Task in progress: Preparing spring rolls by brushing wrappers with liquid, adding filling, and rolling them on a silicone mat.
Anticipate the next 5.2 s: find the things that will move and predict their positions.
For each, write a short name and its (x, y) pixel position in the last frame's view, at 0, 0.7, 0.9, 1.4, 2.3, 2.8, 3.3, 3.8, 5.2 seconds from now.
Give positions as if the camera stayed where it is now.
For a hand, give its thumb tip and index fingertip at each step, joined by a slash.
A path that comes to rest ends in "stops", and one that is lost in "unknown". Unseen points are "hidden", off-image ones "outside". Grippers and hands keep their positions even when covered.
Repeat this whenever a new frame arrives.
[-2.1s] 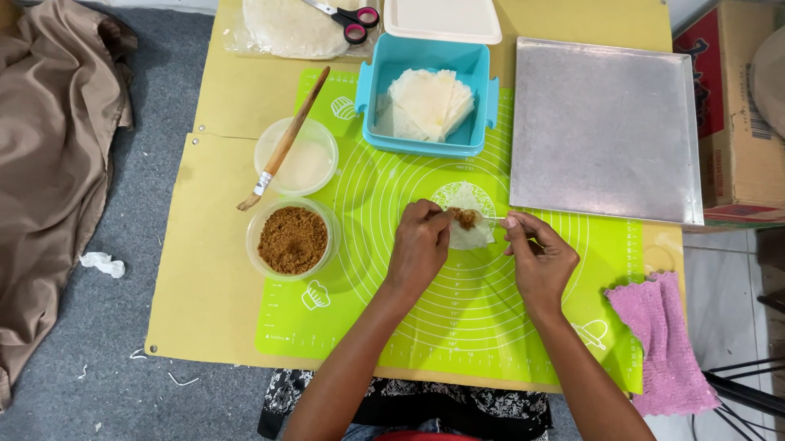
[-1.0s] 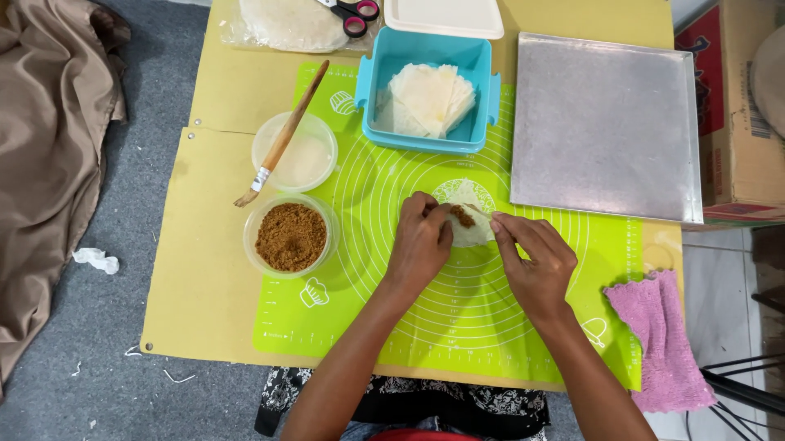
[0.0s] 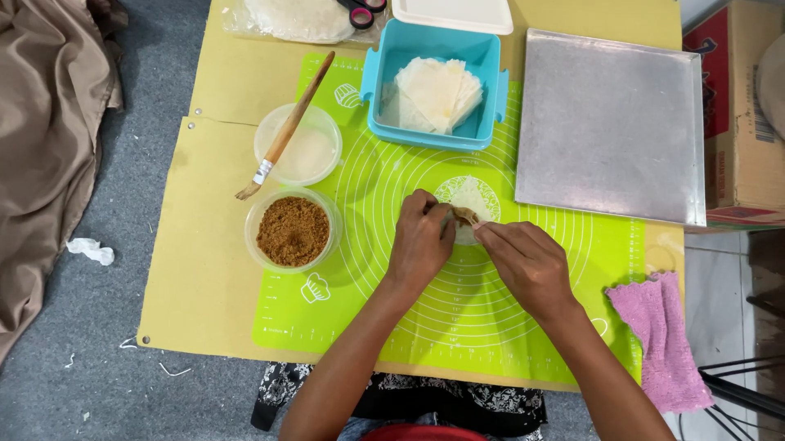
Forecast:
wooden-handled brush: (288, 125) (288, 125) (288, 125) (288, 125) (288, 125) (288, 125) (288, 125) (280, 133) (426, 239)
small clear plastic spoon: (469, 218) (479, 216) (482, 219) (492, 218) (315, 228) (303, 239) (307, 232) stops
left hand: (450, 221)/(448, 210) (450, 222)/(449, 214) (451, 222)/(453, 216) (450, 221)/(453, 213) (302, 265)/(287, 258) (309, 271)/(306, 269) (294, 259)/(290, 257) (284, 233)/(281, 225) (338, 163)/(276, 123)
right hand: (483, 234)/(473, 232) (492, 229)/(485, 227) (497, 235)/(490, 232) (511, 226)/(507, 221) (337, 219)/(340, 211) (308, 230)/(310, 221) (310, 162)/(304, 155) (282, 128)/(269, 131) (376, 195)/(388, 179)

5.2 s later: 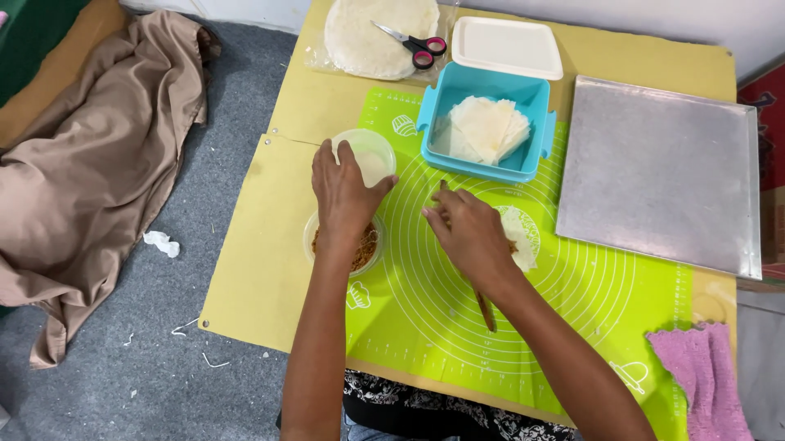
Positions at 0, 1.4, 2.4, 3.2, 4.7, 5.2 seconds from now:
wooden-handled brush: (467, 257) (476, 280) stops
clear round tub of white paste: (364, 163) (489, 235) (464, 238) (454, 237) (381, 157) (362, 157)
clear round plastic lid: (364, 159) (488, 233) (468, 233) (518, 190) (383, 161) (364, 171)
left hand: (393, 182)/(343, 144) (436, 225)/(453, 212) (422, 221)/(453, 214) (410, 223)/(435, 209) (344, 140)/(341, 134) (338, 139)/(339, 144)
right hand: (424, 213)/(436, 200) (529, 255)/(523, 239) (455, 280)/(446, 195) (546, 200)/(541, 190) (417, 140)/(412, 121) (394, 148)/(391, 136)

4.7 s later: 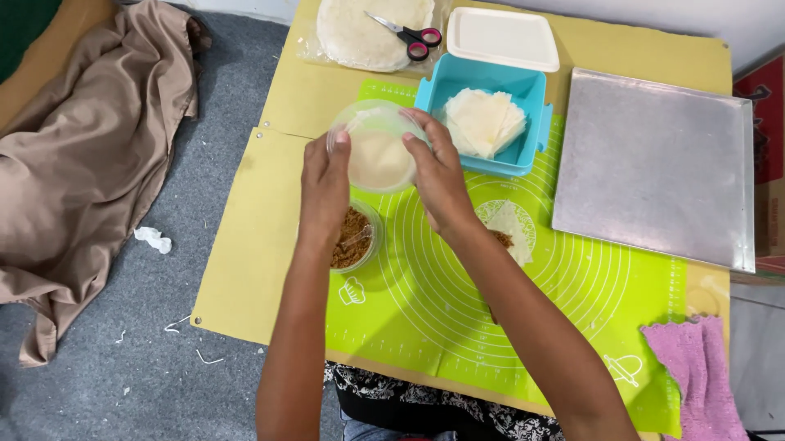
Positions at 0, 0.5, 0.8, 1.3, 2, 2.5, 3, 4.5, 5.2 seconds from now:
wooden-handled brush: (493, 314) (493, 314) (493, 314) (493, 314) (479, 246) (534, 211) (531, 166) (400, 138) (416, 132)
clear round tub of white paste: (377, 149) (358, 149) (357, 147) (357, 155) stops
clear round plastic lid: (379, 153) (359, 164) (358, 165) hidden hidden hidden hidden hidden hidden
left hand: (339, 131)/(335, 125) (332, 131)/(333, 136) (332, 127)/(330, 144) (334, 138)/(326, 148) (433, 190)/(432, 175) (479, 241)/(472, 212) (467, 210)/(454, 184) (450, 242)/(450, 232) (449, 240)/(449, 232)
right hand: (413, 131)/(409, 112) (390, 141)/(387, 128) (395, 147)/(391, 134) (396, 158)/(394, 148) (481, 293)/(504, 292) (562, 246)/(573, 226) (532, 162)/(534, 156) (401, 132)/(408, 136) (417, 127)/(421, 133)

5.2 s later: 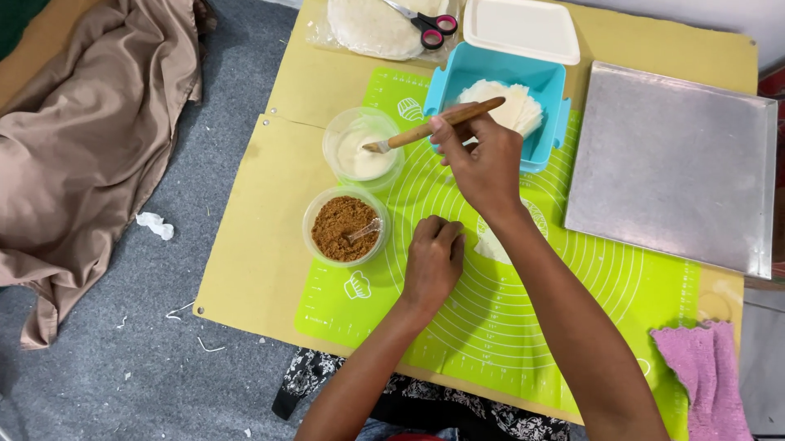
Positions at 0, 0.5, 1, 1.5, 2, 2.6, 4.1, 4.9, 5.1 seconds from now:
wooden-handled brush: (434, 125) (451, 125) (472, 131) (648, 191) (633, 228) (628, 237) (599, 250) (620, 246) (610, 254)
left hand: (459, 236)/(460, 228) (458, 237)/(461, 227) (460, 237)/(461, 228) (484, 245)/(483, 236) (482, 245)/(483, 239) (481, 246)/(483, 239) stops
right hand: (435, 120)/(438, 126) (457, 116)/(458, 130) (494, 115)/(489, 133) (689, 185)/(679, 204) (655, 221)/(637, 234) (646, 230)/(631, 238) (608, 249)/(612, 244) (630, 245)/(632, 245) (618, 252)/(627, 249)

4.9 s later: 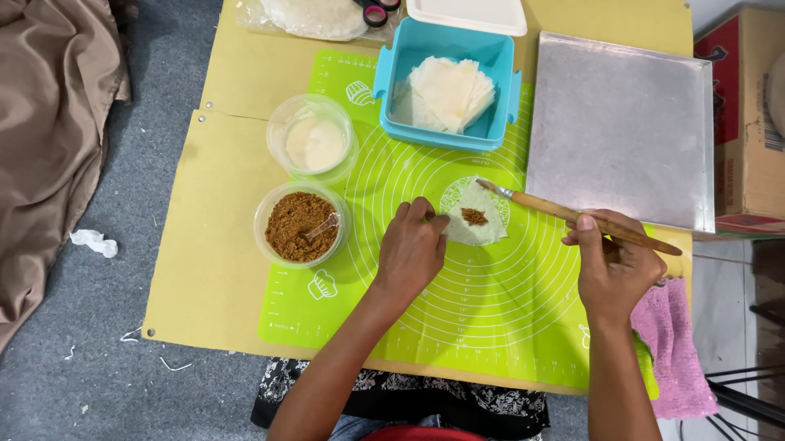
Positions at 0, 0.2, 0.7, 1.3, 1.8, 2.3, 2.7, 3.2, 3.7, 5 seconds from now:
wooden-handled brush: (579, 218) (570, 226) (571, 225) (406, 144) (385, 124) (542, 139) (581, 209) (582, 210) (542, 157) (380, 124)
right hand: (587, 217)/(589, 216) (578, 225)/(585, 220) (573, 228)/(580, 220) (414, 144)/(416, 138) (393, 111)/(394, 131) (584, 125)/(572, 144) (601, 200)/(581, 219) (599, 203)/(578, 215) (583, 149)/(573, 165) (377, 125)/(370, 117)

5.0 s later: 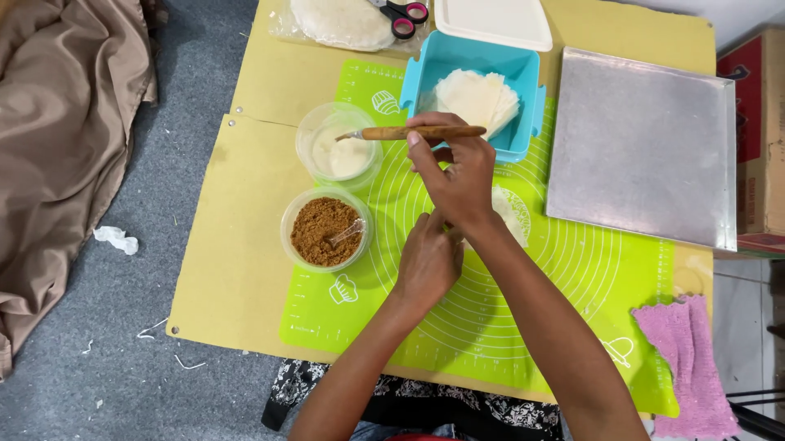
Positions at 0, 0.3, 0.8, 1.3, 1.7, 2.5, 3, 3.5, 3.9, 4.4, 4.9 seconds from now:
wooden-handled brush: (411, 132) (421, 133) (371, 144) stops
left hand: (458, 246)/(459, 238) (460, 246)/(461, 238) (449, 244)/(455, 237) (455, 244)/(459, 237) (452, 235)/(463, 227) (458, 217)/(480, 220) (482, 217)/(484, 217) (482, 214)/(485, 217) (490, 212)/(493, 214) (486, 245)/(508, 236) (479, 250)/(502, 242)
right hand: (414, 133)/(407, 126) (445, 120)/(438, 132) (399, 133)/(392, 145) (405, 132)/(400, 150) (560, 191)/(566, 187) (480, 245)/(482, 241) (505, 242)/(503, 239) (502, 240)/(503, 241) (505, 239)/(506, 246) (508, 239)/(510, 246) (524, 245)/(543, 243)

